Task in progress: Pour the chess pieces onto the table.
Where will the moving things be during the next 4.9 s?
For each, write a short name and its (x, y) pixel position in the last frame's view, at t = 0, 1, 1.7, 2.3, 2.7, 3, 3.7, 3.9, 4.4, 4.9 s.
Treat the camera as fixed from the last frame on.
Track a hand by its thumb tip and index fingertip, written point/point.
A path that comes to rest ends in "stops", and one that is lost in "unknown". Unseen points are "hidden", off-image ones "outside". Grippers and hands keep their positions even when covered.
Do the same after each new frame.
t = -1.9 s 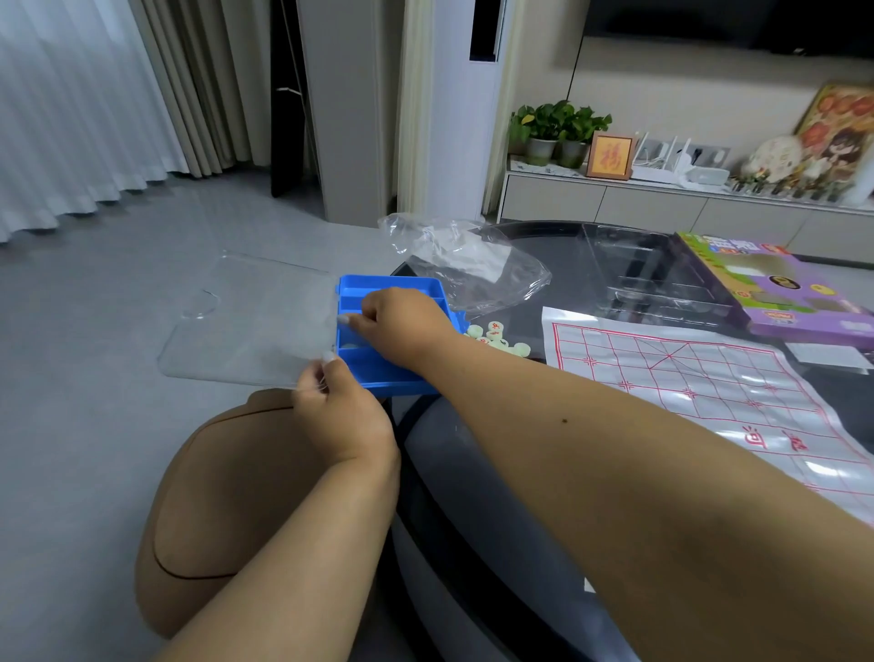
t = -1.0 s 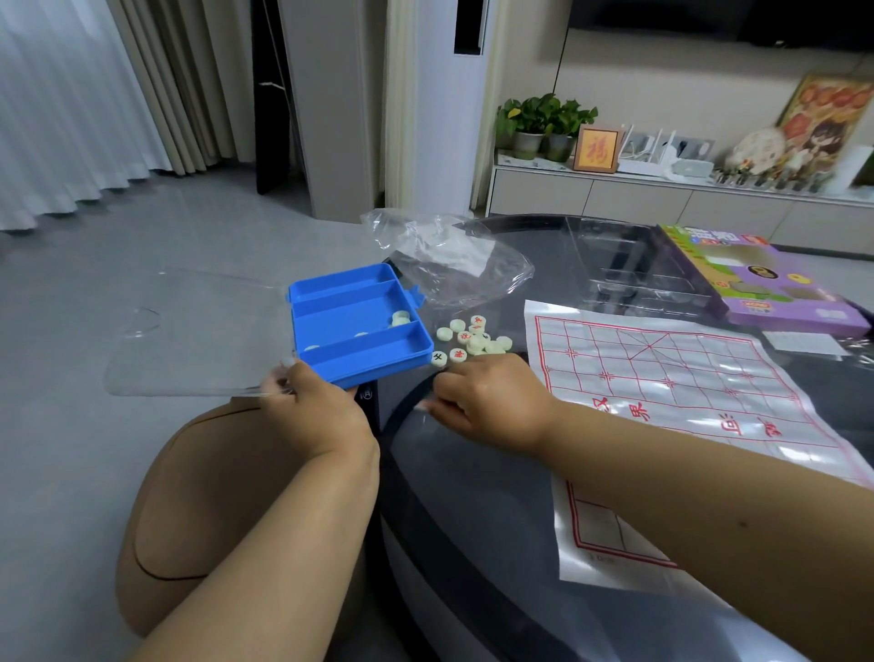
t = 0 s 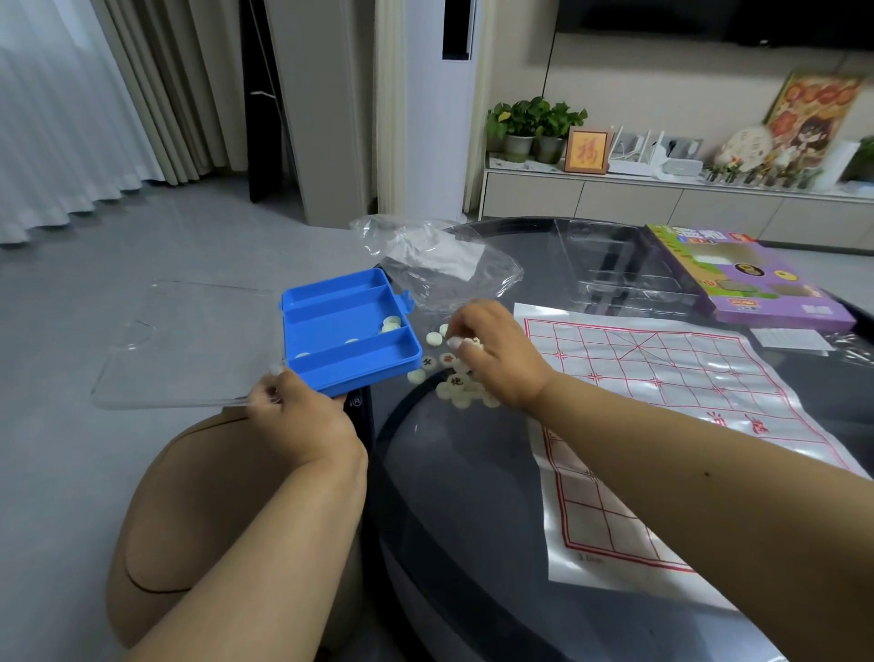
left hand: (276, 368)/(289, 365) (292, 354)/(297, 353) (295, 360)/(308, 364) (286, 359)/(305, 365) (291, 360)/(306, 365) (289, 364)/(307, 368) (285, 363)/(311, 369) (284, 363)/(304, 366) (291, 361)/(312, 373) (287, 365)/(309, 372)
right hand: (451, 339)/(451, 341) (377, 337)/(352, 308) (298, 336)/(314, 341) (317, 329)/(322, 325) (303, 333)/(289, 317) (303, 341)/(276, 313) (289, 331)/(313, 346) (291, 329)/(315, 343) (308, 325)/(319, 342) (298, 333)/(329, 353)

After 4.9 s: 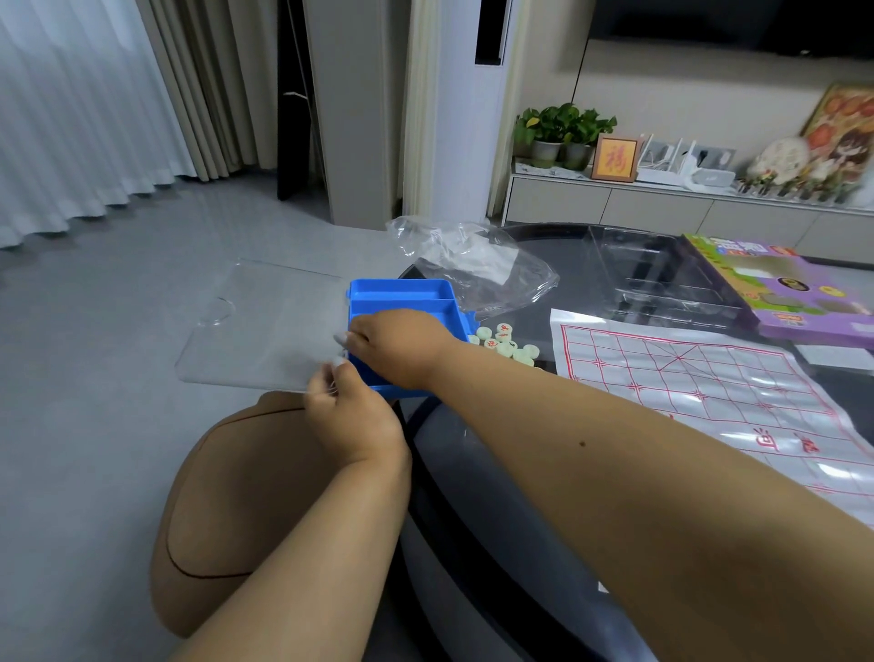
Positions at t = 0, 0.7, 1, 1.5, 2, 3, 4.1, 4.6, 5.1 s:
blue plastic box with clear lid: (391, 333) (388, 329) (387, 330) (388, 331) (392, 331) (388, 330) (434, 283) (532, 246) (550, 262)
left hand: (334, 360)/(356, 368) (333, 361)/(347, 361) (330, 361)/(345, 362) (329, 362)/(349, 370) (334, 357)/(351, 359) (331, 362)/(348, 364) (370, 288)/(390, 287) (475, 255)/(470, 254) (485, 262)/(476, 259)
right hand: (343, 329)/(374, 350) (495, 268)/(502, 312) (470, 309)/(491, 338) (494, 280)/(478, 329) (423, 300)/(432, 310) (476, 284)/(477, 283) (507, 322)/(491, 322) (590, 264)/(587, 271) (604, 300)/(597, 292)

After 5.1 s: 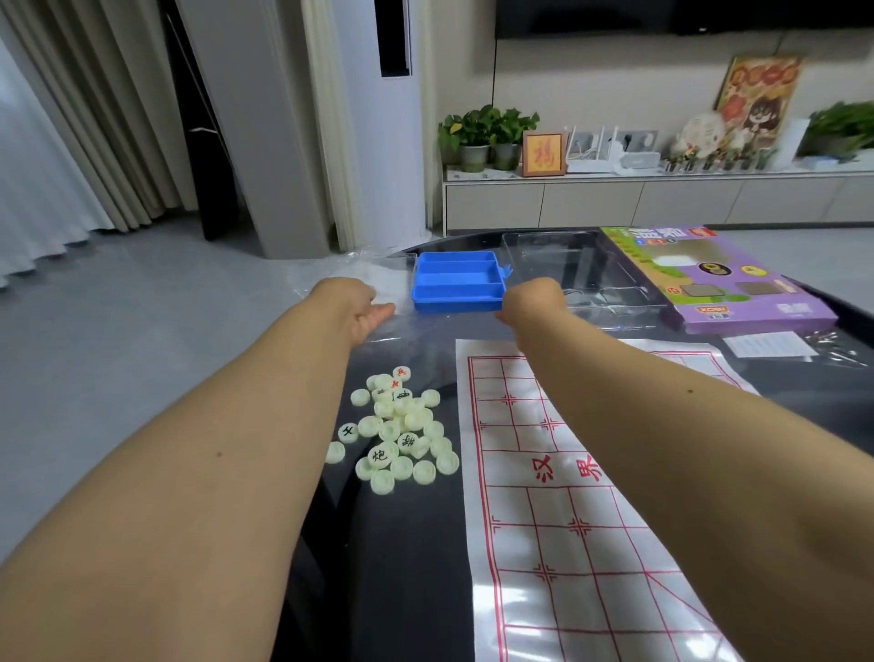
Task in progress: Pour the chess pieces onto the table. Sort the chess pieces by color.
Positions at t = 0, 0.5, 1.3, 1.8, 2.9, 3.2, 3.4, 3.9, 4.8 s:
round chess piece with red character: hidden hidden (413, 470) (419, 542) (381, 521) stops
round chess piece with black character: hidden hidden (365, 484) (349, 495) (358, 519) stops
left hand: (374, 297)/(368, 292) (358, 368)/(369, 366) (383, 497)/(364, 456) (348, 495)/(355, 477) (357, 477)/(357, 466) (343, 460)/(318, 502) (344, 468)/(299, 517) (309, 443)/(319, 434) (318, 441)/(312, 459)
right hand: (511, 320)/(504, 311) (445, 372)/(441, 374) (421, 458)/(407, 458) (430, 506)/(390, 493) (430, 500)/(432, 502) (426, 481)/(416, 475) (425, 484)/(414, 473) (404, 504)/(376, 494) (393, 491)/(395, 485)

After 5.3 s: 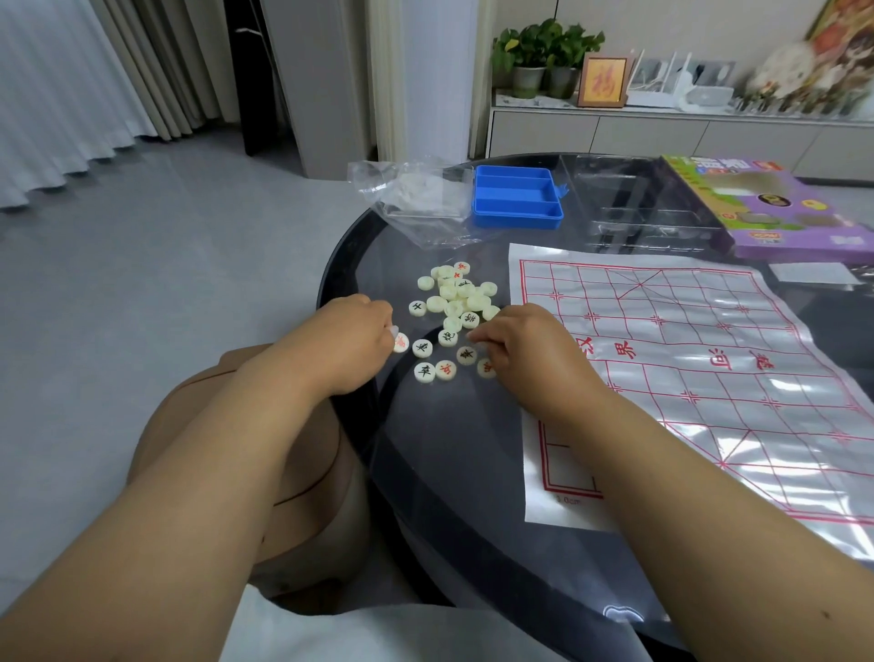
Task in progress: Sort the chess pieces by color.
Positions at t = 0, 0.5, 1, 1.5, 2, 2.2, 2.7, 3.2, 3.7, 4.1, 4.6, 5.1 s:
round chess piece with black character: (425, 371) (426, 364) (418, 328) (418, 328) (418, 328) (418, 328) (418, 328) (418, 328) hidden hidden hidden hidden
round chess piece with red character: (400, 343) (399, 346) (400, 345) (410, 360) stops
round chess piece with black character: (467, 355) (464, 351) (454, 342) (454, 342) (454, 342) (454, 342) (454, 342) (454, 342) (447, 344) hidden hidden hidden
left hand: (394, 320)/(380, 334) (433, 366)/(415, 347) (407, 320)/(408, 325) (428, 290)/(437, 275) (434, 284)/(437, 293) (411, 307)/(412, 310) (402, 311)/(403, 318) (396, 339)/(408, 331) (413, 337)/(456, 335) (425, 312)/(451, 291) (469, 313)/(464, 298) (465, 296)/(474, 278)
right hand: (489, 341)/(471, 342) (482, 342)/(449, 339) (482, 358)/(434, 356) (489, 342)/(459, 320) (474, 342)/(467, 334) (464, 345)/(461, 327) (475, 342)/(473, 331) (473, 344)/(460, 334) (493, 318)/(485, 315) (500, 332)/(464, 315) (510, 322)/(471, 314) (517, 317)/(483, 311)

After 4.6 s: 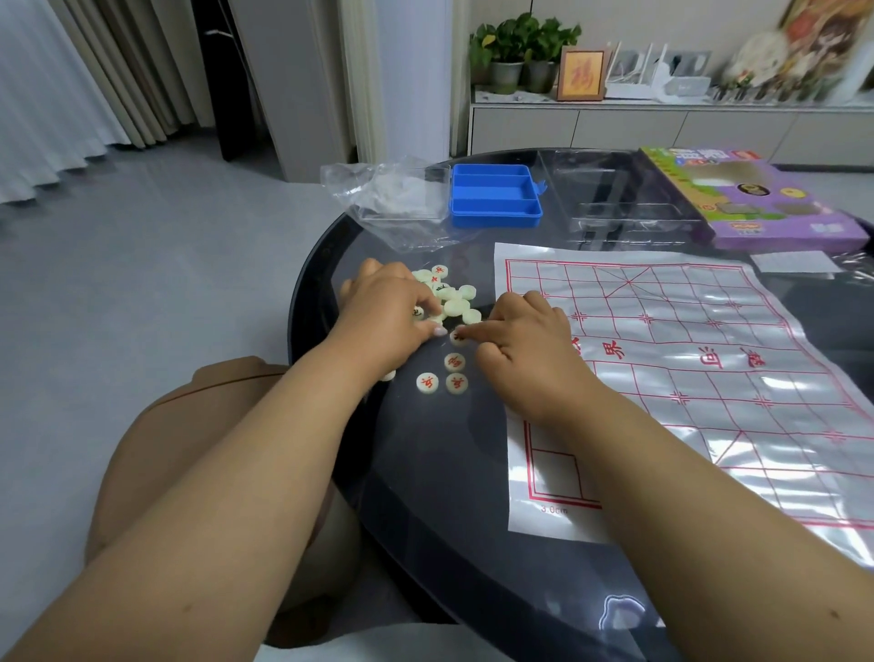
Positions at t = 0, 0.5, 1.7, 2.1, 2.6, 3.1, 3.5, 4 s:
round chess piece with red character: hidden hidden hidden (476, 331) (470, 316) (425, 363) stops
left hand: (447, 319)/(441, 303) (442, 301)/(450, 282) (432, 305)/(441, 293) (485, 328)/(500, 311) (470, 310)/(486, 300) (432, 347)/(433, 348) (393, 299)/(401, 302) (364, 309)/(381, 306)
right hand: (485, 329)/(448, 320) (494, 323)/(461, 316) (497, 319)/(492, 312) (485, 326)/(492, 320) (491, 317)/(490, 328) (491, 321)/(476, 298) (498, 318)/(487, 286) (511, 309)/(473, 278)

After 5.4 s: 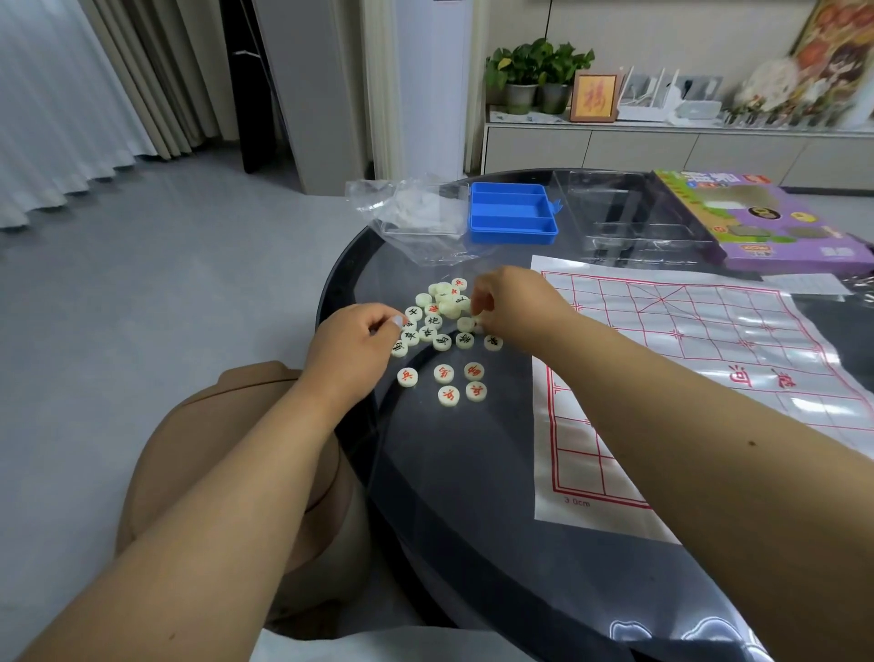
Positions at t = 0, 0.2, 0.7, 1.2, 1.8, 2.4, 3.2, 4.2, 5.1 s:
round chess piece with red character: hidden (478, 312) (462, 344) (449, 365) stops
round chess piece with red character: hidden hidden hidden hidden (447, 297) (422, 363) stops
left hand: (393, 314)/(406, 319) (402, 344)/(415, 330) (411, 334)/(413, 325) (403, 314)/(414, 317) (401, 309)/(409, 324) (393, 310)/(406, 316) (415, 299)/(410, 333) (412, 301)/(428, 324) (423, 308)/(428, 293)
right hand: (479, 321)/(472, 306) (486, 309)/(476, 301) (458, 342)/(453, 330) (461, 300)/(448, 288) (454, 292)/(440, 282) (442, 303)/(429, 297) (470, 321)/(459, 312) (491, 325)/(464, 323) (482, 313)/(445, 298)

